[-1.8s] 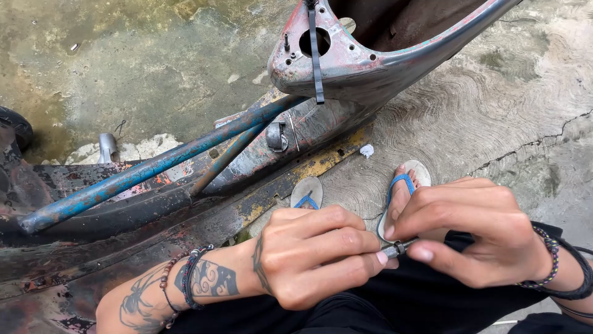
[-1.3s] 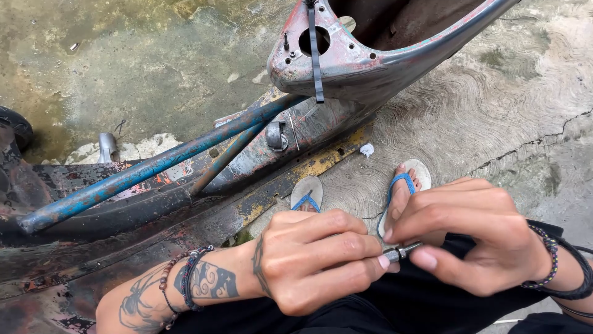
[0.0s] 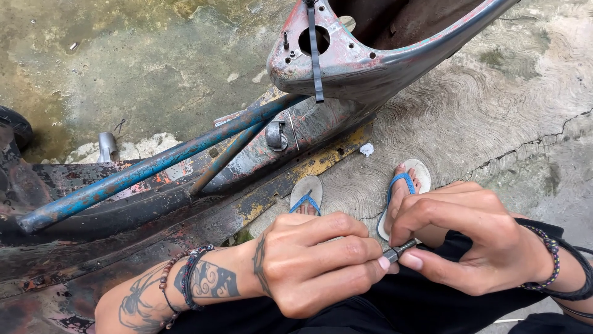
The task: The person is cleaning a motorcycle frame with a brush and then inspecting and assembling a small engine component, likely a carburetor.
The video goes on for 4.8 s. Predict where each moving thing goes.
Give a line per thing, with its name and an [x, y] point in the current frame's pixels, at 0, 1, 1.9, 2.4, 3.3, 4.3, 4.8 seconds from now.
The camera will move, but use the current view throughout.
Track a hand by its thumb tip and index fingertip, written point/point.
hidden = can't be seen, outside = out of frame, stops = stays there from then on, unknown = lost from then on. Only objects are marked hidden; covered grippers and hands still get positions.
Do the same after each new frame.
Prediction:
left hand: [377, 268]/[373, 264] [329, 130]/[323, 104] [287, 40]/[284, 35] [292, 44]/[285, 34] [280, 38]/[285, 34] [375, 48]/[378, 58] unknown
right hand: [402, 255]/[399, 244] [376, 129]/[365, 116] [325, 21]/[329, 19] [341, 33]/[349, 32] [374, 38]/[379, 42] [433, 11]/[431, 12] [461, 80]/[462, 74]

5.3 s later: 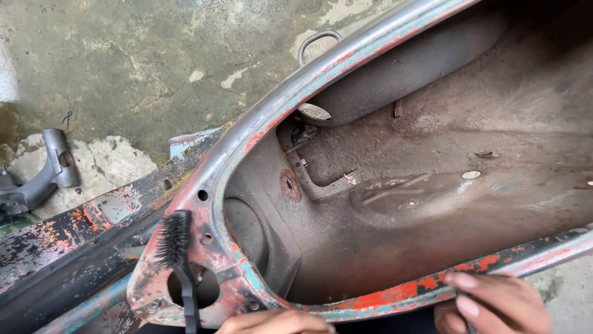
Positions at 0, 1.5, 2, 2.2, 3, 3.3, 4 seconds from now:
right hand: [448, 299]/[469, 296] [331, 161]/[324, 158] [336, 168]/[330, 165] [341, 175]/[336, 171] [379, 193]/[375, 188] [390, 194]/[387, 190] [382, 137]/[379, 134]

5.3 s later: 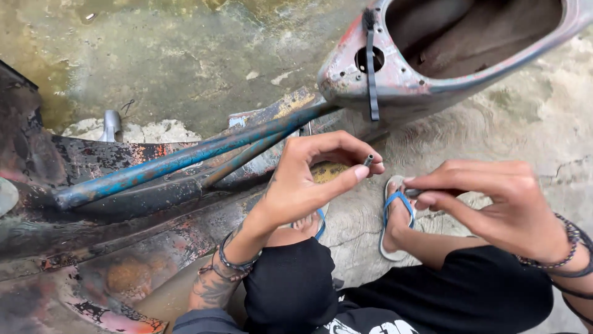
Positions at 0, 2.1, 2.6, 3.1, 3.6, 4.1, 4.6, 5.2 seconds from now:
threaded steel bolt: [368, 161] [254, 176] [267, 183] [268, 186] [271, 189] [332, 211] [410, 285] [416, 255]
threaded steel bolt: [413, 192] hidden hidden hidden hidden [346, 61] stops
left hand: [371, 168]/[377, 163] [248, 183]/[259, 157] [264, 193]/[271, 173] [266, 196]/[271, 178] [274, 200]/[277, 180] [330, 224]/[331, 210] [419, 311]/[414, 275] [416, 273]/[410, 254]
right hand: [419, 201]/[409, 184] [388, 53]/[398, 59] unknown

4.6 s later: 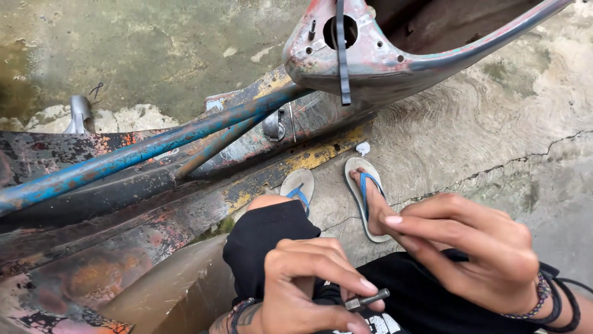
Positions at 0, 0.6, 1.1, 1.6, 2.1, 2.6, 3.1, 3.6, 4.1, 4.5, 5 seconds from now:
threaded steel bolt: [367, 300] [381, 260] [379, 262] [386, 253] [393, 256] [398, 254] [402, 256] [407, 258] stops
left hand: [374, 331]/[373, 287] [379, 280]/[373, 259] [380, 282]/[373, 261] [382, 272]/[377, 258] [386, 269]/[383, 259] [387, 265]/[389, 257] [381, 260]/[395, 255] [381, 261]/[399, 256] [380, 260]/[398, 256] [384, 261]/[400, 256] [390, 259]/[402, 256]
right hand: [408, 237]/[393, 225] [404, 264]/[399, 254] [402, 262]/[398, 260] [391, 259]/[393, 249] [402, 263]/[404, 249] [407, 262]/[404, 247] [405, 255]/[417, 257] [415, 267]/[420, 272] [410, 261]/[413, 254] stops

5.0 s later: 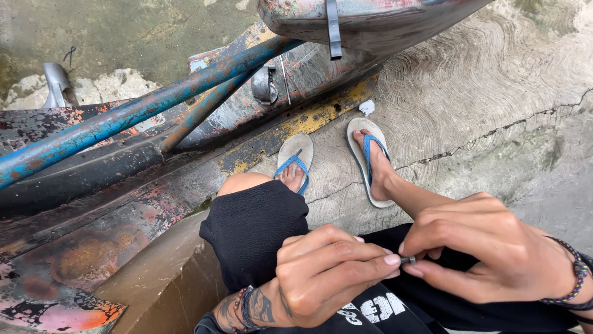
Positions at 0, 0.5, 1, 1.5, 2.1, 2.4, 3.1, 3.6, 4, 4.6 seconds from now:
left hand: [380, 267]/[395, 261] [381, 269]/[397, 263] [380, 271]/[399, 264] [383, 274]/[404, 269] [381, 270]/[402, 265] [384, 272]/[403, 260] [380, 271]/[408, 262] [396, 265]/[397, 246] [394, 260]/[396, 249] [390, 264]/[402, 254]
right hand: [408, 269]/[407, 253] [412, 262]/[412, 254] [411, 266]/[409, 258] [416, 267]/[421, 267] [411, 265]/[409, 259] [409, 269]/[413, 261] [412, 271]/[421, 265] [416, 262]/[424, 254] [416, 257]/[421, 239] [419, 261]/[415, 250]

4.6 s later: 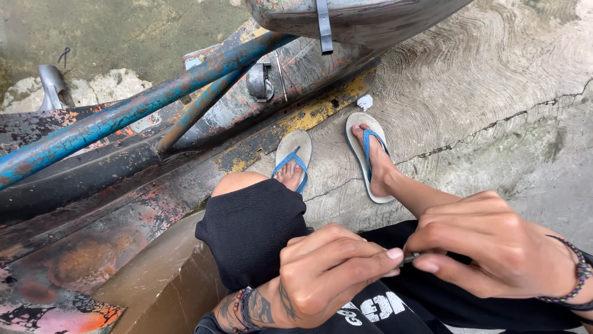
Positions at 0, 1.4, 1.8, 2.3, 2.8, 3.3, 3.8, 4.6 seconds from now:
threaded steel bolt: [408, 259] [419, 264] [417, 262] [418, 260] [417, 260] [420, 258] [417, 264] [408, 267]
small steel hex nut: [416, 255] [421, 264] [419, 262] [416, 261] [415, 261] [415, 259] [417, 264] [412, 268]
left hand: [386, 264]/[398, 253] [386, 270]/[405, 260] [380, 267]/[403, 259] [380, 268]/[402, 259] [380, 269]/[403, 260] [379, 266]/[404, 258] [382, 270]/[407, 260] [384, 280]/[399, 268]
right hand: [415, 259]/[412, 249] [414, 284]/[414, 252] [415, 274]/[416, 251] [416, 274]/[410, 248] [413, 274]/[415, 251] [424, 273]/[408, 244] [419, 273]/[414, 256] [403, 282]/[409, 252]

